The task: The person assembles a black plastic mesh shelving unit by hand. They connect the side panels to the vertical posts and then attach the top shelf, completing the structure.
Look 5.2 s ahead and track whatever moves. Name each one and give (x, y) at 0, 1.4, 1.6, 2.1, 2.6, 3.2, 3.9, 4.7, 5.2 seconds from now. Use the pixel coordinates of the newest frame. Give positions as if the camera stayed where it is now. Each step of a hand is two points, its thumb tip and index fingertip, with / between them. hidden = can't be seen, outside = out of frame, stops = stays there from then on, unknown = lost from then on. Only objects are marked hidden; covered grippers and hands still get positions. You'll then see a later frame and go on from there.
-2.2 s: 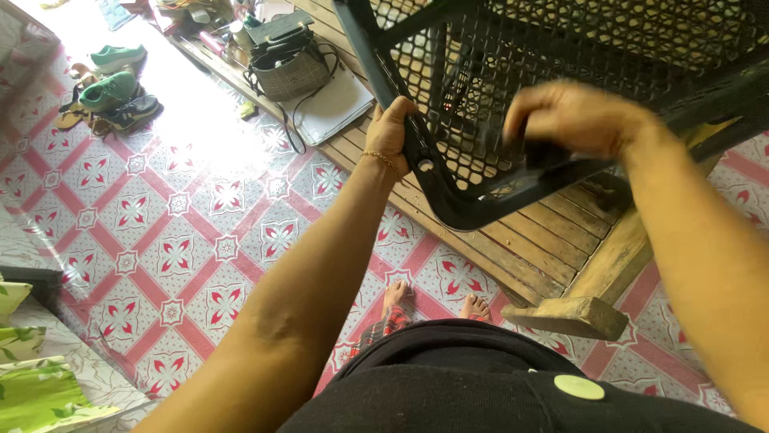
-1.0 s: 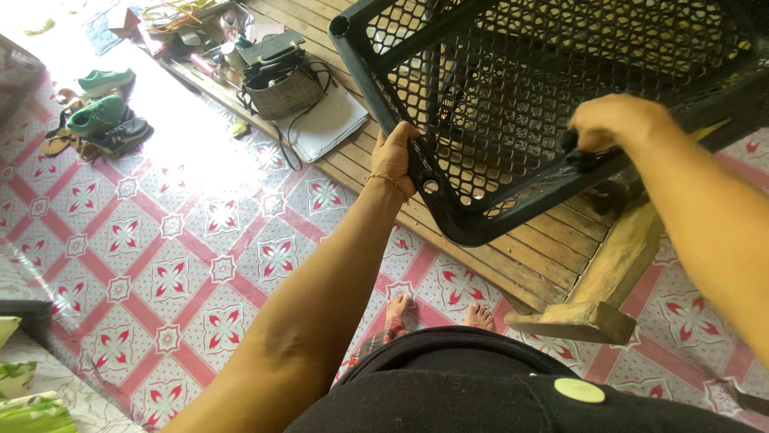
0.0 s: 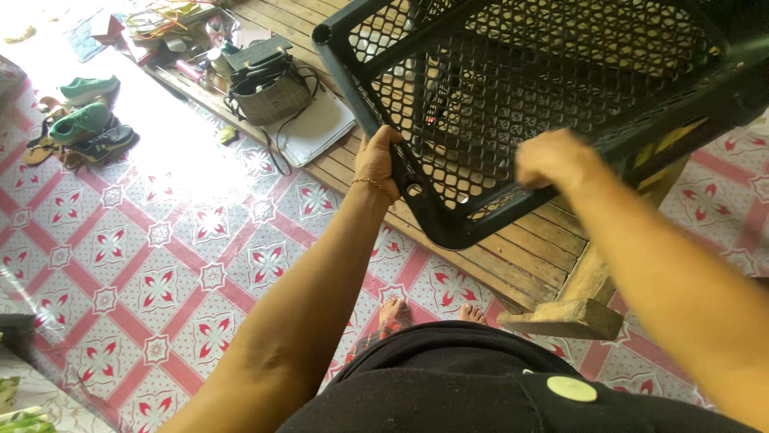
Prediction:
black plastic mesh shelf tray: (535, 84) (527, 88) (527, 91) (529, 90) (511, 76) (509, 35) (502, 24) (507, 19) (481, 12)
small black cloth: hidden hidden hidden (428, 223) (493, 162) (605, 55) (558, 106) (364, 153) (441, 152)
left hand: (401, 133)/(394, 123) (372, 150)/(370, 145) (375, 151)/(373, 144) (377, 152)/(373, 145) (358, 141)/(352, 125) (307, 40)/outside (315, 40)/outside (324, 50)/outside outside
right hand: (529, 176)/(539, 172) (617, 144)/(626, 126) (565, 163)/(567, 150) (440, 219)/(441, 218) (565, 132)/(562, 122) (569, 82)/(572, 54) (570, 113)/(548, 99) (397, 149)/(376, 120) (449, 129)/(418, 123)

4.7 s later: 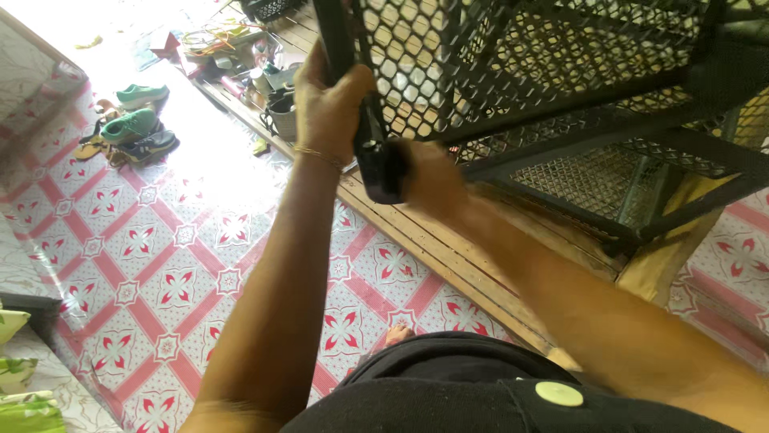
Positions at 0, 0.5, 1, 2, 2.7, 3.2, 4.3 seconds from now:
black plastic mesh shelf tray: (529, 54) (504, 46) (504, 50) (486, 35) (480, 50) (500, 54) (497, 34)
small black cloth: (390, 166) (461, 169) (513, 132) (525, 115) (494, 162) hidden (492, 175)
left hand: (363, 71)/(353, 25) (334, 26)/(324, 7) (337, 55)/(323, 3) (450, 133)/(448, 96) (426, 77)/(419, 75) (432, 76)/(424, 65) (390, 46)/(374, 40)
right hand: (421, 164)/(405, 137) (470, 148)/(442, 141) (532, 127)/(505, 120) (513, 129)/(519, 93) (489, 164)/(474, 132) (577, 136)/(571, 107) (490, 161)/(481, 152)

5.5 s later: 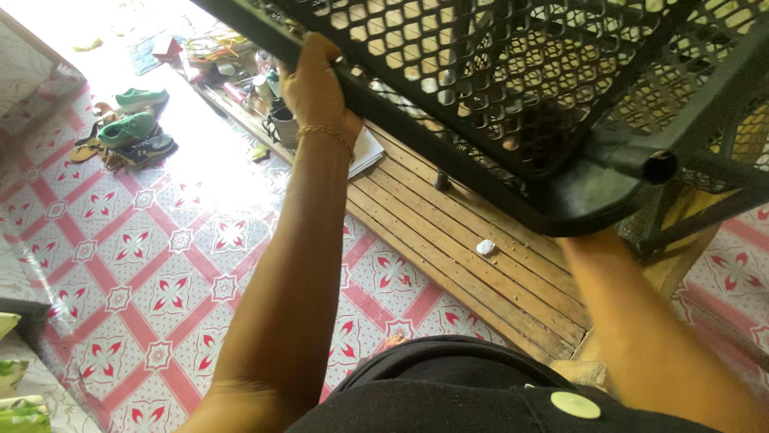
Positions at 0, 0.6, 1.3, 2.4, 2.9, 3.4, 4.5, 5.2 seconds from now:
black plastic mesh shelf tray: (493, 66) (483, 58) outside outside outside outside outside outside
black plastic tiered rack with posts: (625, 120) (625, 120) (625, 120) (588, 116) (583, 120) (568, 134) (520, 114) (575, 151)
small black cloth: (543, 130) (553, 119) (492, 125) hidden (577, 163) (582, 186) (517, 201) (688, 260)
left hand: (331, 42)/(318, 41) (309, 22)/(298, 18) outside outside outside outside outside outside
right hand: (515, 140)/(510, 143) (612, 120)/(588, 116) (512, 103)/(500, 90) (549, 132)/(575, 135) (572, 157)/(581, 152) (589, 162)/(600, 170) (492, 180)/(505, 196) (692, 226)/(694, 246)

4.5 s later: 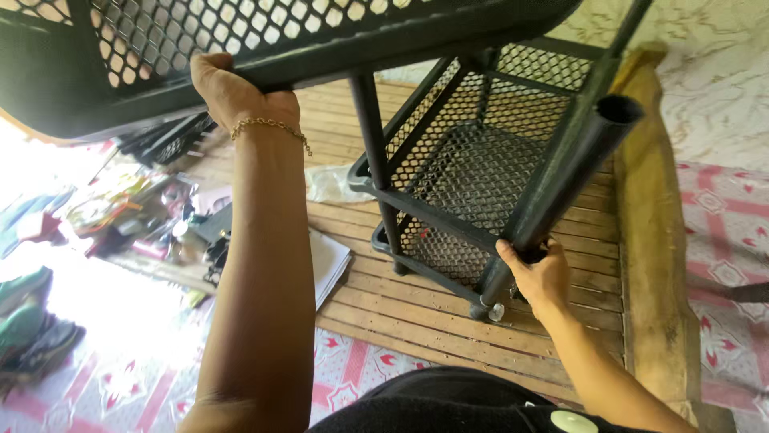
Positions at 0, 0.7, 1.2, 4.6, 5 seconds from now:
black plastic mesh shelf tray: (252, 30) (395, 30) (377, 41) (516, 38) (539, 43)
black plastic tiered rack with posts: (487, 180) (534, 191) (536, 194) (501, 181) (512, 188)
small black cloth: (529, 255) (681, 245) (698, 271) (610, 62) (618, 54)
left hand: (214, 51)/(223, 56) (278, 35)/(285, 38) (287, 35)/(295, 33) unknown
right hand: (499, 246)/(513, 254) (667, 218)/(677, 232) (671, 237)/(686, 250) outside outside

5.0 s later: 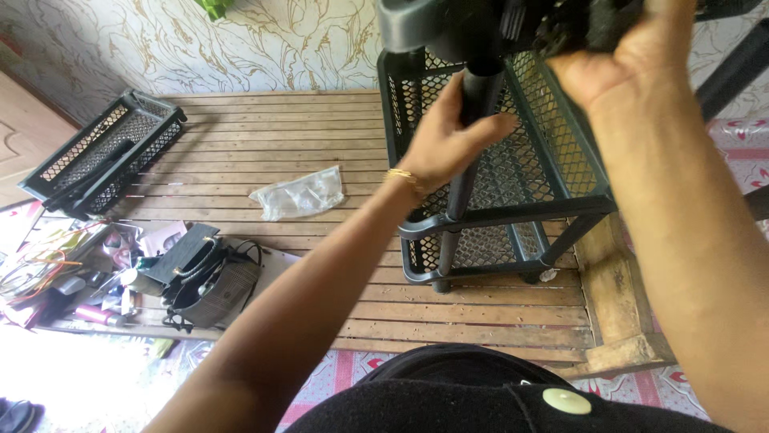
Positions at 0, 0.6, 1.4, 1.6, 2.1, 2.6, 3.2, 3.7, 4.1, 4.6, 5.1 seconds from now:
black plastic mesh shelf tray: (505, 24) (539, 30) (507, 25) (494, 10) outside outside outside outside outside outside outside
black plastic tiered rack with posts: (499, 168) (504, 183) (494, 158) (487, 148) (499, 143) (500, 139) (497, 139) (509, 184) (502, 196) (511, 197) (520, 186)
small black cloth: (583, 26) (549, 86) outside outside outside outside (704, 124) (690, 148) (699, 133) (685, 133) (684, 127)
left hand: (500, 110)/(487, 77) (491, 62)/(488, 99) (654, 178)/(605, 114) (735, 84)/(666, 40) (760, 52)/(711, 50) (745, 41)/(687, 51) (709, 82)/(687, 70) outside outside outside (693, 32)/outside
right hand: outside (637, 1)/outside (736, 34)/(746, 56) outside outside outside (703, 57)/(693, 57) (666, 84)/(700, 66) (673, 80)/(689, 67) (657, 72)/(682, 58) (657, 61)/(695, 51)

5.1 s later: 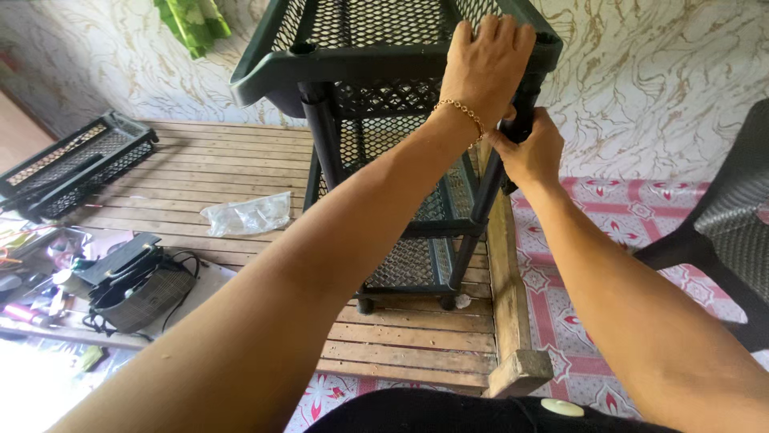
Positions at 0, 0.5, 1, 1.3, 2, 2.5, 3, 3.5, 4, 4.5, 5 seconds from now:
black plastic mesh shelf tray: (390, 36) (391, 35) (391, 40) (394, 48) (373, 47) (419, 50) (418, 58) (396, 54) (388, 39) (373, 26) (354, 24)
black plastic tiered rack with posts: (402, 216) (411, 213) (412, 215) (416, 216) (397, 209) (397, 209) (397, 209) (397, 209) (397, 209) (392, 199) (378, 195)
small black cloth: (511, 178) (512, 177) (530, 166) (531, 164) (512, 129) (374, 95) (368, 96) (511, 169) (530, 87) (508, 175) (469, 198)
left hand: (503, 108)/(520, 29) (510, 51)/(517, 33) (508, 66)/(524, 37) (506, 64)/(520, 37) (497, 111)/(494, 41) (374, 92)/(353, 23) (374, 106)/(354, 42) (438, 118)/(453, 42) (504, 91)/(530, 37) (479, 131)/(490, 47) (442, 22)/(380, 97)
right hand: (485, 126)/(515, 123) (495, 122)/(512, 113) (489, 123)/(501, 112) (509, 110)/(528, 84) (529, 52)/(515, 79) (385, 94)/(373, 25) (387, 101)/(375, 54) (482, 97)/(532, 37) (497, 78)/(543, 45) (480, 125)/(512, 95) (448, 153)/(468, 134)

